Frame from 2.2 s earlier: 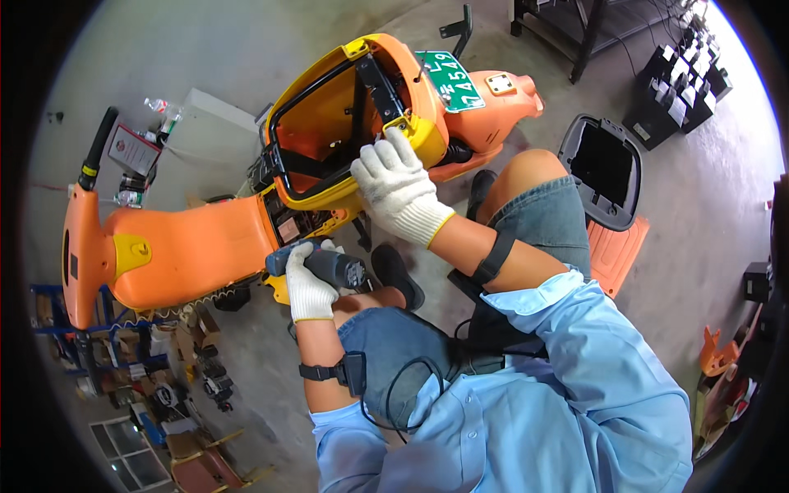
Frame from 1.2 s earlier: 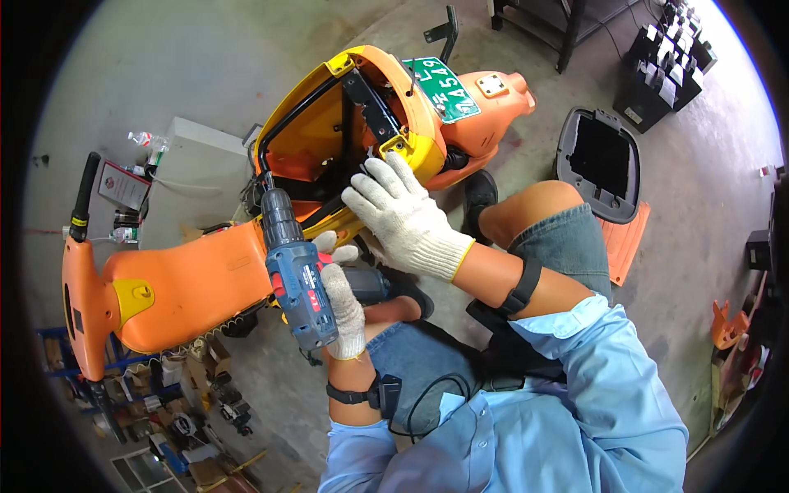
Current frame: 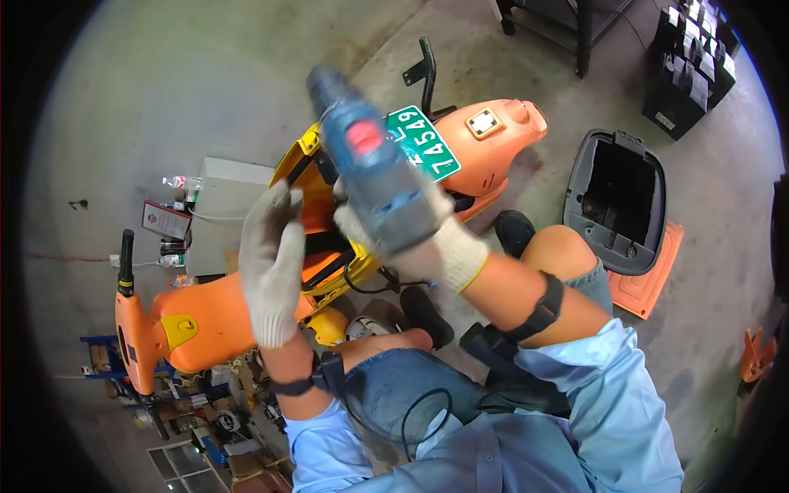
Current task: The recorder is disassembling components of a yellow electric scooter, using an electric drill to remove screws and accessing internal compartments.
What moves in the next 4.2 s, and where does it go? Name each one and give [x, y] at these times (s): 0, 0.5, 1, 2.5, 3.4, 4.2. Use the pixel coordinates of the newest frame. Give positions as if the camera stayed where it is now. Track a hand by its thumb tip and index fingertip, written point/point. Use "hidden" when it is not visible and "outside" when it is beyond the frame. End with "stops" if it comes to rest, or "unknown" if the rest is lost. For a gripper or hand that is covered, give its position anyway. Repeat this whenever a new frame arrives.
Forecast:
blue cordless drill: [374, 170] [497, 75] [511, 76] [431, 53] [438, 113] [549, 68]
black tubular rear rack: [427, 76] [427, 76] [427, 76] [352, 77] [387, 60] [457, 99]
left hand: [318, 233]/[302, 190] [372, 127]/[363, 133] [362, 104]/[356, 103] [365, 181]/[367, 164] [372, 148]/[377, 137] [397, 169]/[397, 156]
right hand: [352, 212]/[342, 183] [436, 101]/[449, 84] [454, 98]/[465, 91] [413, 84]/[389, 54] [400, 141]/[394, 127] [499, 83]/[515, 66]

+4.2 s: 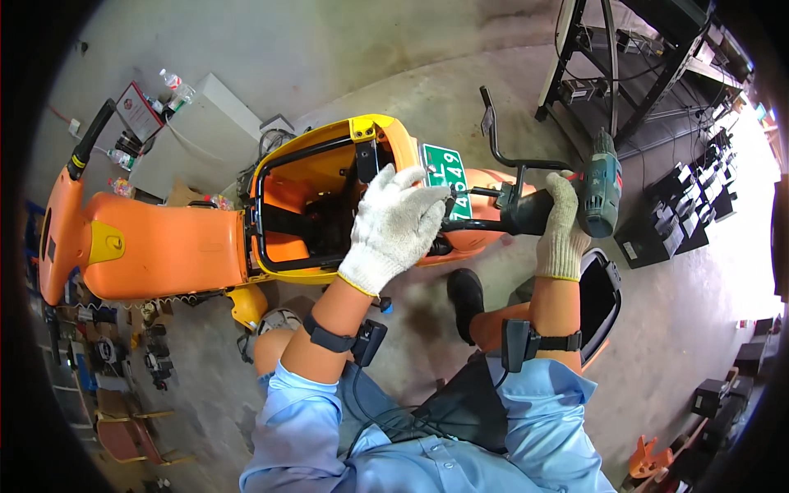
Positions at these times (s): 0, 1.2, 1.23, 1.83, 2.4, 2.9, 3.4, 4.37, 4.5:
blue cordless drill: [594, 191] [466, 139] [448, 134] [376, 331] [468, 239] [364, 281] [293, 227] [259, 198] [262, 198]
black tubular rear rack: [515, 175] hidden hidden [290, 135] [348, 245] [275, 239] [306, 256] [308, 241] [312, 241]
black plastic storage bucket: [597, 302] [597, 302] [597, 302] [597, 302] [597, 302] [597, 302] [596, 330] [635, 263] [633, 262]
left hand: [438, 207]/[442, 194] [332, 273]/[316, 221] [350, 280]/[328, 226] [335, 289]/[336, 279] [424, 329]/[411, 272] [387, 321]/[393, 288] [379, 308]/[352, 246] [351, 279]/[320, 223] [358, 280]/[328, 225]
right hand: [553, 180]/[569, 173] [431, 220]/[412, 204] [381, 224]/[371, 211] [380, 407]/[363, 365] [423, 260]/[445, 236] [362, 307]/[405, 239] [622, 334]/[632, 336] [627, 284]/[632, 276] [619, 286]/[624, 276]

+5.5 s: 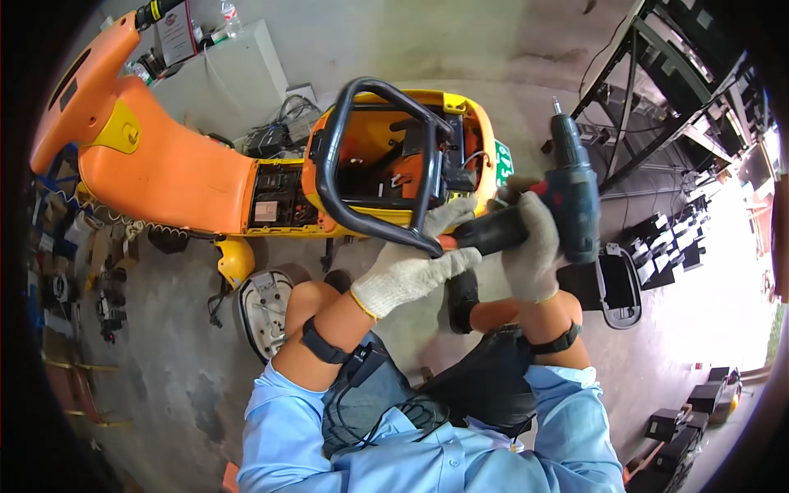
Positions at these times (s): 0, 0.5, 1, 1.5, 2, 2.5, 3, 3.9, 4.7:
blue cordless drill: [565, 197] [576, 195] [545, 193] [532, 182] [535, 184] [530, 177] [580, 213] [628, 232] [630, 241]
black tubular rear rack: [388, 166] [306, 181] [298, 180] [229, 177] [253, 169] [317, 156] [536, 133] [523, 172] [532, 181]
left hand: [471, 256]/[467, 204] [384, 256]/[394, 239] [371, 239]/[383, 241] [333, 275]/[338, 265] [353, 266]/[353, 250] [388, 229]/[399, 215] [534, 211]/[540, 209] [520, 227]/[516, 219] [515, 252]/[517, 220]
right hand: [527, 195]/[523, 181] [556, 186]/[551, 181] [516, 202]/[522, 184] [512, 193]/[510, 188] [507, 193]/[506, 185] [500, 180]/[507, 176] [565, 192]/[560, 198] [623, 212]/[621, 221] [622, 215]/[616, 220]

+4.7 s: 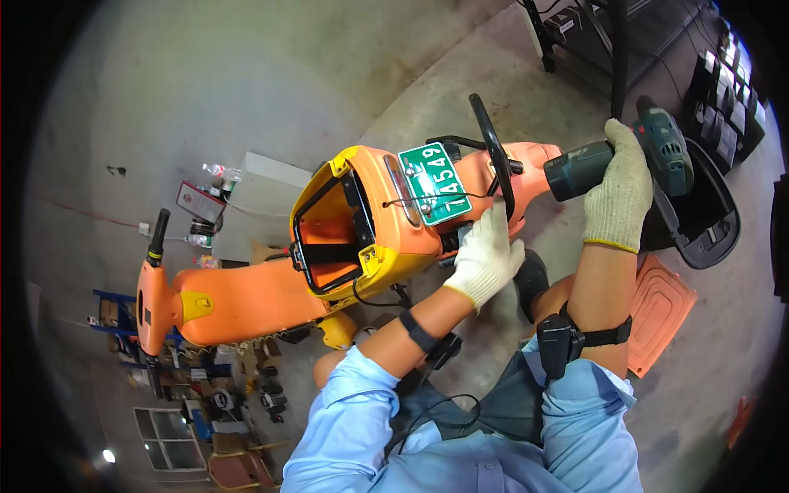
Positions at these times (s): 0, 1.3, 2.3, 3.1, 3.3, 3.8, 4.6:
blue cordless drill: [653, 150] [480, 136] [452, 154] [433, 145] [447, 145] [464, 131] [454, 135]
black tubular rear rack: [491, 154] [442, 245] stops
left hand: [517, 243]/[501, 207] [396, 278]/[371, 235] [387, 267]/[374, 260] [389, 267]/[381, 266] [395, 257]/[386, 266] [385, 250]/[384, 263] [387, 249]/[389, 266]
right hand: [615, 122]/[619, 130] [434, 153]/[436, 133] [412, 178]/[421, 147] [403, 170]/[415, 145] [407, 167]/[427, 136] [425, 145]/[436, 127] [425, 156]/[439, 137]

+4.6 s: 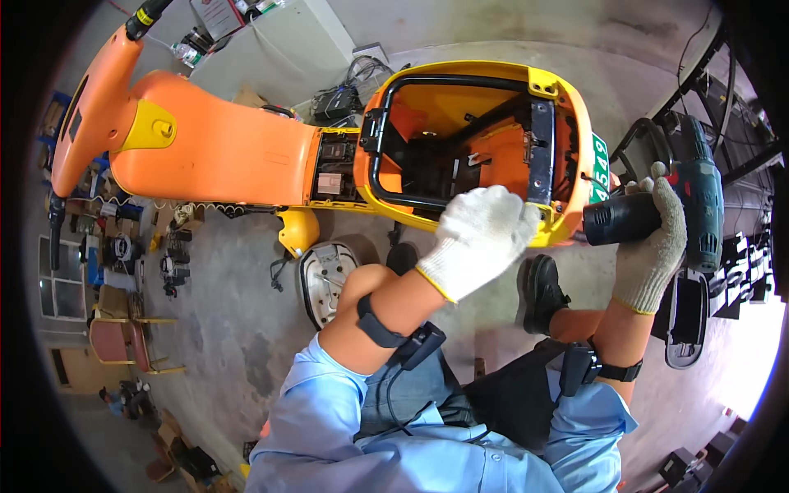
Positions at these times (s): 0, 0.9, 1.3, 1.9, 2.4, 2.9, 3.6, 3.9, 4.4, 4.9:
blue cordless drill: [690, 197] [692, 207] [689, 207] [707, 301] [724, 356] [605, 402] [575, 405] [583, 372] [564, 360] [612, 399]
left hand: [537, 210]/[508, 223] [542, 233]/[520, 229] [536, 229]/[514, 224] [512, 207]/[489, 202] [506, 197]/[482, 195] [503, 192]/[479, 188] [491, 179]/[459, 177] [479, 180]/[453, 181] [488, 195]/[471, 188] [515, 208]/[489, 196]
right hand: [663, 185]/[660, 170] [659, 201]/[673, 173] [661, 199]/[656, 180] [710, 228]/[703, 216] [766, 323]/[765, 298] [607, 399]/[607, 397] [570, 415]/[592, 411] [574, 388]/[599, 375] [577, 374]/[586, 369] [647, 320]/[645, 308]

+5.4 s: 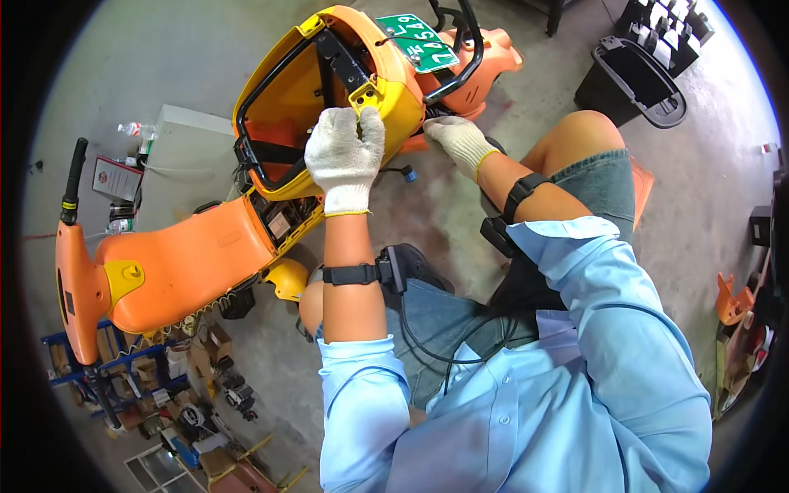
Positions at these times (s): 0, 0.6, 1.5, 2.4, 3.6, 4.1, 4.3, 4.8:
left hand: [375, 110]/[359, 125] [372, 111]/[359, 125] [374, 113]/[361, 125] [394, 101]/[389, 111] [362, 125]/[348, 111] [253, 209]/[247, 195] [265, 290]/[264, 283] [265, 319]/[267, 317]
right hand: [430, 127]/[427, 130] [431, 125]/[429, 125] [432, 123]/[432, 124] [384, 69]/[377, 37] [366, 128]/[350, 97] [353, 132]/[339, 105] [341, 136]/[333, 111] [307, 195]/[301, 171]

